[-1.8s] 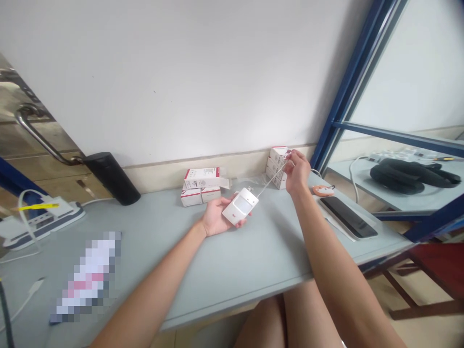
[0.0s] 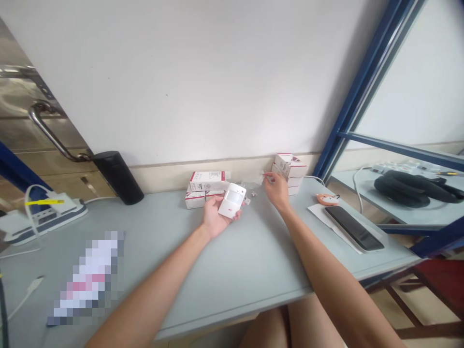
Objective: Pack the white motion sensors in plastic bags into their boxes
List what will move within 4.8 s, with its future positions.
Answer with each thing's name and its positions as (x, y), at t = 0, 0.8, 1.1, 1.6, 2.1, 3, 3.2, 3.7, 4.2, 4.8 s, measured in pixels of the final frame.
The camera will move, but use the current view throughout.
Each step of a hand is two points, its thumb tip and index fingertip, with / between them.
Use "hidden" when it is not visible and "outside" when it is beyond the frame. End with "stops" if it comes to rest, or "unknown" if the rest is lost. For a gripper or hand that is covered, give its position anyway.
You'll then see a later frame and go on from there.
white motion sensor: (232, 200) (230, 197) (229, 194) (233, 198) (231, 194) (242, 203) (239, 202) (241, 203) (245, 200) (239, 201)
clear plastic bag: (252, 185) (244, 176) (247, 184) (246, 174) (241, 168) (246, 178) (247, 181) (246, 188) (245, 195) (242, 198)
left hand: (226, 198)/(237, 193) (224, 195)/(233, 186) (222, 193)/(235, 188) (228, 194)/(232, 180) (225, 192)/(230, 182) (241, 199)/(239, 186) (242, 199)/(242, 192) (244, 205)/(241, 195) (249, 213)/(245, 204) (245, 203)/(241, 202)
right hand: (267, 178)/(263, 176) (257, 178)/(252, 176) (256, 178)/(252, 177) (256, 175)/(252, 174) (252, 172)/(255, 166) (251, 199)/(249, 197) (249, 206)/(248, 202) (250, 212)/(246, 204) (250, 220)/(245, 209) (241, 224)/(241, 215)

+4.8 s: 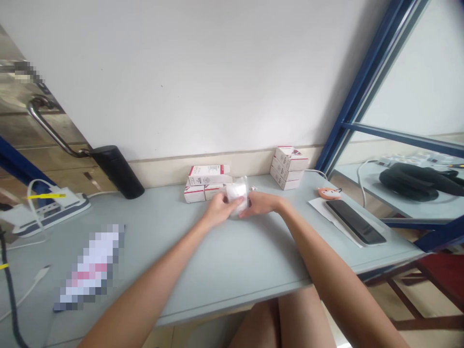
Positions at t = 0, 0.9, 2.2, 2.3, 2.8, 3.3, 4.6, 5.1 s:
white motion sensor: (237, 195) (222, 177) (223, 176) (223, 177) (217, 184) (222, 185) (241, 166) (236, 164)
clear plastic bag: (237, 191) (224, 177) (222, 176) (223, 177) (219, 184) (223, 184) (241, 164) (236, 162)
red and white sensor box: (207, 174) (207, 174) (207, 174) (207, 174) (207, 174) (207, 174) (219, 185) (223, 187)
left hand: (243, 197)/(239, 196) (225, 186)/(209, 163) (205, 175)/(210, 181) (210, 175)/(211, 184) (205, 170)/(220, 183) (217, 179)/(217, 179) (226, 195)/(225, 181) (231, 194)/(223, 182)
right hand: (239, 218)/(239, 210) (239, 173)/(243, 177) (242, 175)/(242, 180) (243, 175)/(243, 179) (222, 191)/(230, 189) (219, 198)/(223, 173) (236, 180)/(247, 175) (237, 179)/(234, 178)

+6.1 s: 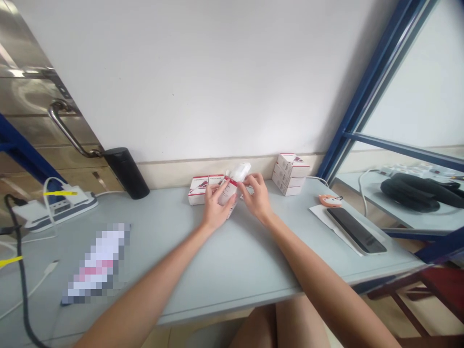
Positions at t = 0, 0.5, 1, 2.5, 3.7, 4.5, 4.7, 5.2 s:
red and white sensor box: (228, 190) (229, 192) (229, 192) (234, 201) (224, 197) (246, 194) (229, 197) (233, 188)
small white mounting bracket: (243, 198) (243, 198) (243, 198) (243, 198) (243, 198) (247, 198) (247, 198) (252, 172)
left hand: (234, 195)/(229, 180) (235, 198)/(229, 179) (237, 198)/(224, 174) (243, 195)/(228, 179) (230, 191)/(221, 182) (247, 204)/(250, 190) (233, 194)/(231, 185) (233, 192)/(223, 184)
right hand: (241, 184)/(243, 189) (244, 182)/(249, 169) (246, 180)/(241, 189) (239, 184)/(235, 185) (248, 191)/(245, 188) (255, 176)/(251, 188) (243, 197)/(242, 195) (256, 182)/(249, 178)

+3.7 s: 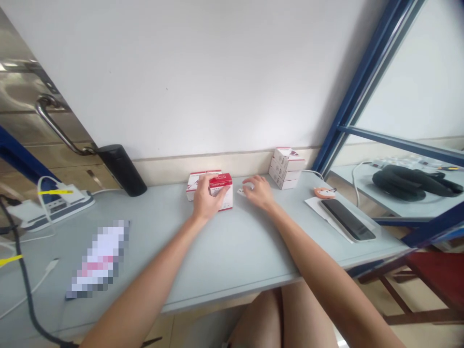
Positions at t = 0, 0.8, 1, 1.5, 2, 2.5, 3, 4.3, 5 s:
red and white sensor box: (221, 191) (243, 188) (226, 191) (230, 183) (233, 185) (224, 188) (223, 186) (226, 185) (232, 189)
small white mounting bracket: (241, 191) (244, 192) (244, 192) (248, 167) (230, 180) (225, 179) hidden hidden hidden
small packet of screws: hidden hidden hidden hidden hidden hidden (254, 185) (227, 178) hidden
left hand: (227, 186)/(218, 177) (244, 198)/(247, 185) (230, 189)/(228, 180) (230, 187)/(220, 179) (232, 190)/(224, 178) (219, 185)/(221, 181) (220, 187)/(225, 179) (224, 187)/(225, 174) (230, 191)/(221, 176)
right hand: (245, 185)/(242, 183) (252, 170)/(248, 182) (240, 191)/(239, 190) (253, 176)/(246, 172) (243, 183)/(229, 182) (244, 178)/(236, 173) (253, 184)/(250, 183) (239, 186)/(227, 172) (242, 177)/(239, 170)

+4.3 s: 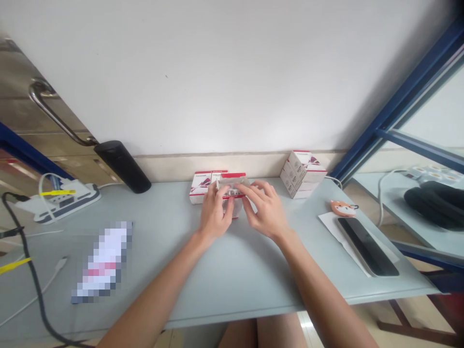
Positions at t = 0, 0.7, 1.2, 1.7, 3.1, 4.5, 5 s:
red and white sensor box: (232, 198) (239, 205) stops
left hand: (231, 199)/(232, 186) (236, 205)/(227, 188) (235, 202)/(235, 192) (237, 206)/(231, 190) (236, 203)/(232, 191) (233, 201)/(232, 192) (232, 199)/(231, 185)
right hand: (247, 200)/(234, 186) (251, 192)/(249, 183) (243, 191)/(239, 175) (250, 195)/(248, 180) (249, 198)/(245, 194) (245, 197)/(242, 192) (238, 203)/(242, 183)

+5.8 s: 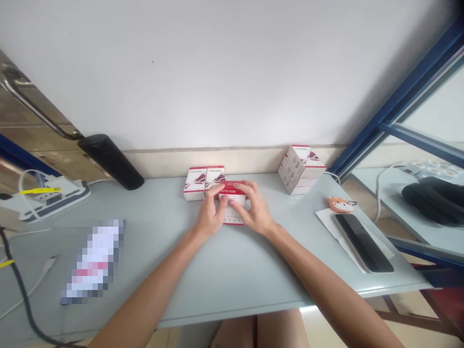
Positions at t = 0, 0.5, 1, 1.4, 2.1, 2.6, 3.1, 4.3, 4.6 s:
red and white sensor box: (233, 204) (226, 194) (224, 183) (220, 180) (186, 165) (191, 172) stops
red and white sensor box: (305, 160) (305, 160) (305, 160) (305, 160) (305, 160) (302, 161) hidden (230, 193) (235, 194)
left hand: (225, 199)/(222, 185) (211, 186)/(208, 181) (207, 179)/(217, 173) (218, 183)/(229, 180) (197, 175)/(192, 172) (182, 175)/(190, 181) (198, 184)/(193, 168) (237, 203)/(223, 180) (240, 206)/(226, 177)
right hand: (233, 204)/(234, 185) (238, 200)/(243, 174) (229, 210)/(232, 187) (244, 199)/(232, 194) (269, 179)/(264, 172) (296, 167)/(315, 157) unknown

